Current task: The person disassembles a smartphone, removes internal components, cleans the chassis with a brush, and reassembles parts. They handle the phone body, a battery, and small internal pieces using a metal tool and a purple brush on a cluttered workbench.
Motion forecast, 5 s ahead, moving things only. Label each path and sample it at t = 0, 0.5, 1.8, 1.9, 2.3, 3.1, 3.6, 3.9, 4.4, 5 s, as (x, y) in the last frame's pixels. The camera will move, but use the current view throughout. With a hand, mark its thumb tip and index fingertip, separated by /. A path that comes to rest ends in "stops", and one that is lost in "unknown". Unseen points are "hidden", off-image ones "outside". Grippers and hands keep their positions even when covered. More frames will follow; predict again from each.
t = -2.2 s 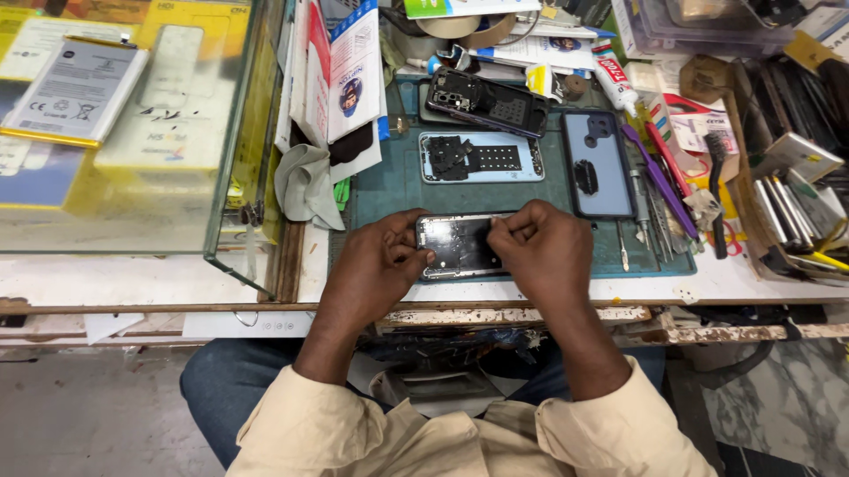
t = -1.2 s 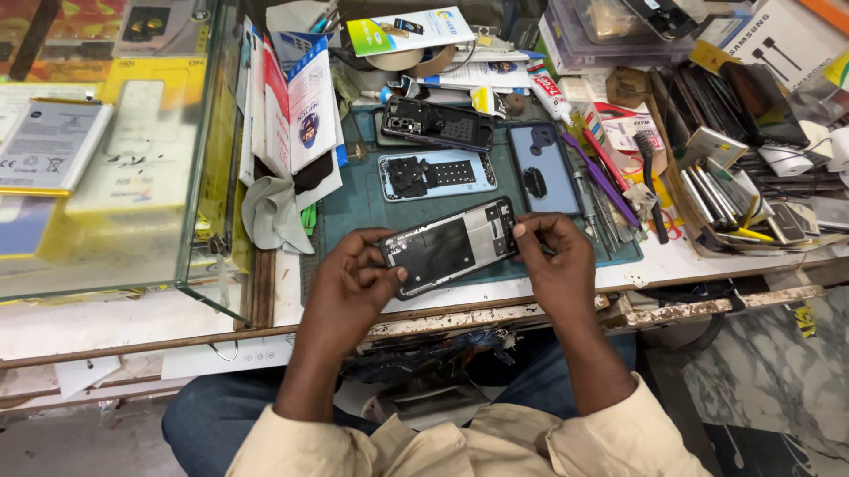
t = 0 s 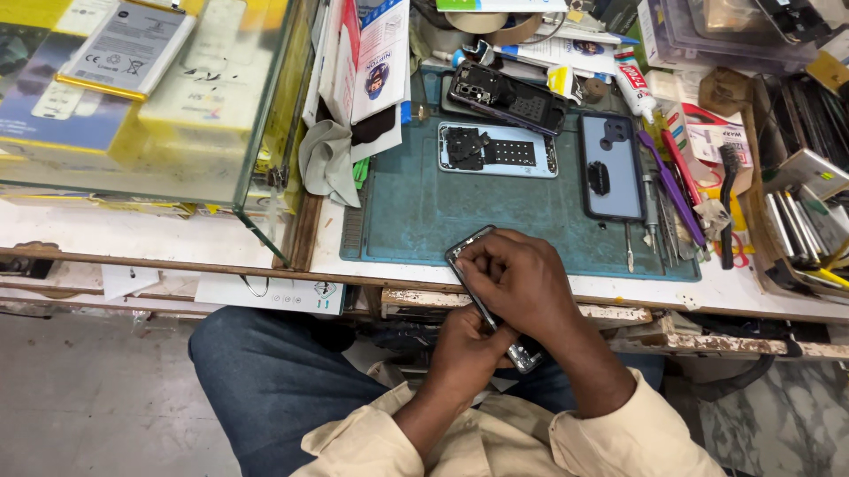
black and silver phone chassis: (496, 299) (499, 301) (506, 299) (507, 299) (508, 298) (501, 296) (504, 300) (499, 300) (500, 286) (516, 308)
left hand: (519, 322)/(516, 327) (521, 327)/(519, 331) (528, 324)/(528, 326) (530, 324)/(530, 325) (534, 321)/(536, 322) (526, 327)/(528, 329) (528, 326)/(528, 328) (524, 330)/(525, 326) (512, 321)/(520, 310) (484, 342)/(509, 291)
right hand: (464, 266)/(471, 260) (464, 270)/(472, 263) (507, 238)/(513, 240) (508, 238)/(516, 239) (503, 239)/(514, 242) (472, 269)/(473, 264) (511, 308)/(497, 295) (521, 327)/(512, 316) (549, 284)/(549, 277) (535, 259)/(533, 250)

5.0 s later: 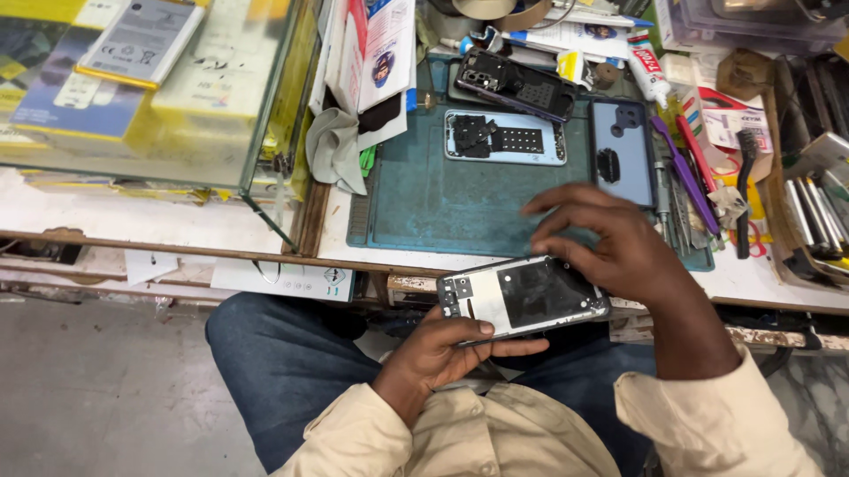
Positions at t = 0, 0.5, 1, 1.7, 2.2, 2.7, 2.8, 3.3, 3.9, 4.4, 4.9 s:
black and silver phone chassis: (523, 297) (520, 284) (520, 286) (519, 283) (520, 280) (513, 286) (510, 286) (506, 287) (502, 284) (513, 277) (506, 281)
left hand: (490, 330)/(516, 280) (491, 323)/(503, 296) (486, 325)/(500, 292) (488, 318)/(502, 287) (496, 317)/(508, 284) (497, 323)/(510, 284) (496, 322)/(510, 280) (492, 327)/(506, 281) (493, 327)/(506, 282) (494, 329)/(500, 309) (492, 329)/(501, 290)
right hand: (542, 247)/(540, 239) (466, 301)/(470, 288) (461, 292)/(466, 280) (460, 280)/(465, 273) (467, 280)/(484, 278) (518, 262)/(528, 264) (531, 257)/(543, 259) (563, 242)/(574, 253) (535, 251)/(542, 255) (470, 297)/(480, 293) (520, 282)/(523, 274)

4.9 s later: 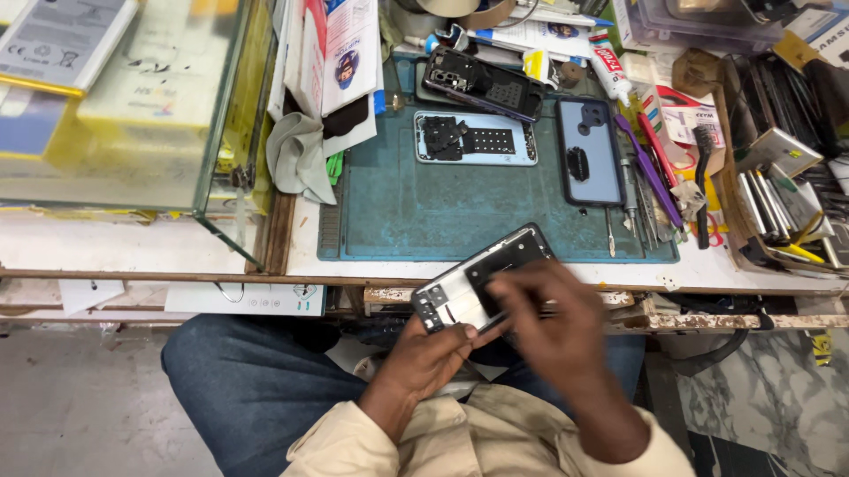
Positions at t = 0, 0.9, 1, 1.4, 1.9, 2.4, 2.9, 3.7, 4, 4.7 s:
black and silver phone chassis: (483, 282) (471, 294) (471, 296) (442, 283) (450, 279) (458, 278) (469, 275) (473, 272) (453, 249) (454, 261)
purple toothbrush: (650, 168) (650, 168) (650, 168) (650, 168) (667, 162) (575, 238) (533, 260) (448, 328) (459, 340) (611, 255)
left hand: (472, 332)/(478, 291) (443, 345)/(457, 285) (443, 347)/(458, 284) (423, 331)/(439, 280) (438, 325)/(446, 275) (449, 327)/(456, 278) (455, 327)/(460, 283) (339, 274)/(459, 253) (359, 261)/(448, 235) (409, 283)/(444, 254)
right hand: (499, 284)/(502, 276) (559, 224)/(553, 206) (569, 227)/(566, 212) (617, 200)/(624, 187) (672, 185)/(681, 169) (573, 281)/(568, 241) (543, 307)/(528, 272) (497, 354)/(463, 319) (506, 361)/(473, 332) (610, 293)/(612, 257)

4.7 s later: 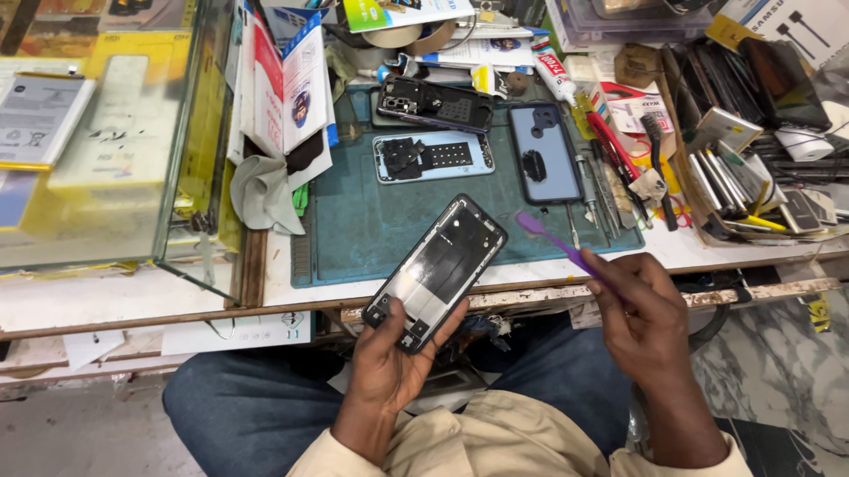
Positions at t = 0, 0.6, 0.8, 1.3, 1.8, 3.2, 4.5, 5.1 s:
black and silver phone chassis: (435, 273) (427, 277) (435, 280) (437, 288) (451, 299) (447, 354) (440, 356) (405, 341)
purple toothbrush: (564, 248) (565, 262) (547, 256) (557, 256) (546, 244) (517, 301) (545, 318) (615, 155)
left hand: (393, 299)/(426, 267) (410, 310)/(419, 277) (417, 314)/(424, 277) (416, 320)/(428, 285) (417, 332)/(439, 292) (464, 300)/(467, 295) (464, 309)/(464, 305) (406, 281)/(410, 280)
right hand: (592, 284)/(587, 249) (593, 293)/(583, 257) (579, 292)/(570, 258) (588, 289)/(574, 255) (505, 278)/(514, 294) (535, 318)/(540, 299) (562, 331)/(565, 312) (635, 191)/(639, 168)

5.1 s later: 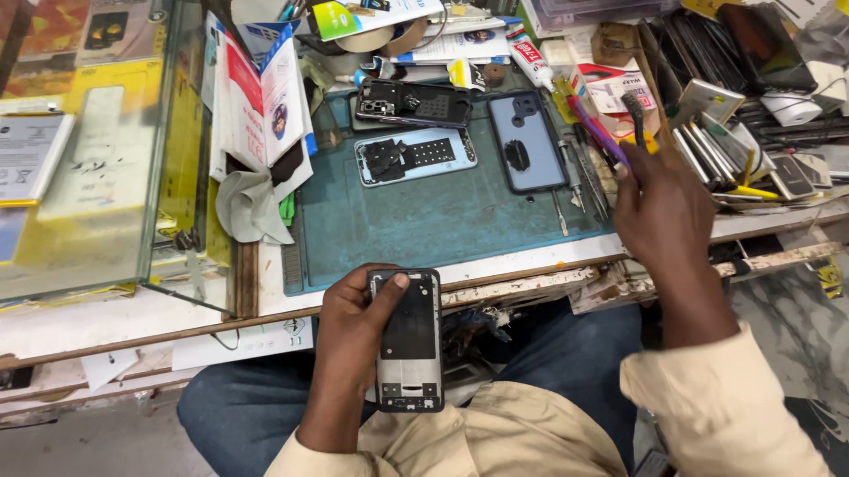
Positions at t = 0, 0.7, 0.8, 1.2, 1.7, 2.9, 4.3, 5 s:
black and silver phone chassis: (407, 339) (391, 338) (390, 339) (392, 341) (408, 326) (435, 228) (449, 236) (456, 236)
left hand: (403, 280)/(408, 279) (353, 277)/(362, 272) (353, 276)/(362, 271) (356, 278)/(363, 273) (374, 263)/(381, 257) (392, 217)/(379, 189) (375, 230)/(375, 202) (429, 277)/(391, 217)
right hand: (626, 171)/(629, 147) (499, 212)/(504, 208) (502, 209)/(505, 205) (500, 208)/(505, 201) (498, 183)/(503, 177) (472, 281)/(459, 195) (481, 202)/(468, 154) (417, 223)/(410, 211)

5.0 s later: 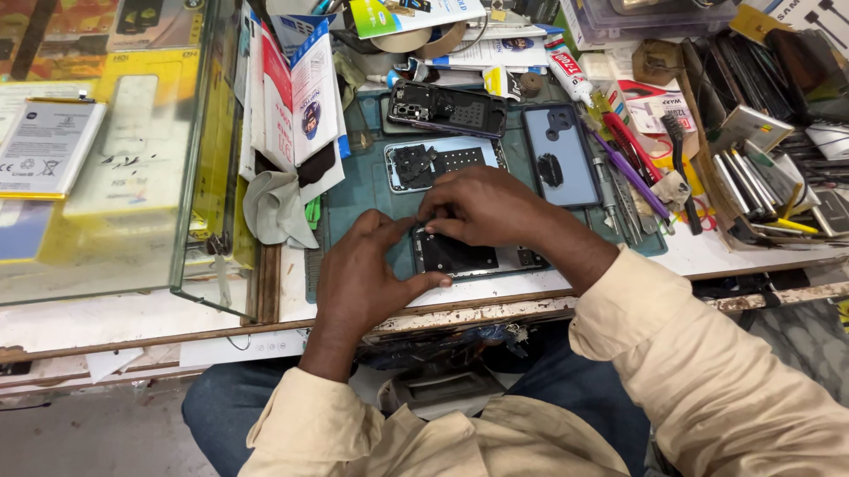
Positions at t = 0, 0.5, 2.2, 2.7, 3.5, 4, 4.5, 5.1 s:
green and white screen box: (417, 13) (417, 13) (413, 9) outside (528, 208) (509, 246) (394, 68) (421, 31)
left hand: (446, 287)/(410, 223) (446, 290)/(413, 223) (439, 282)/(398, 218) (435, 267)/(402, 218) (480, 299)/(451, 204) (540, 251)/(525, 175) (375, 50)/(392, 6) (392, 1)/(400, 35)
right hand: (436, 231)/(430, 217) (454, 207)/(457, 202) (440, 38)/outside outside (600, 238)/(592, 213) (553, 305)/(533, 288) (588, 318)/(577, 301) (594, 327)/(582, 308)

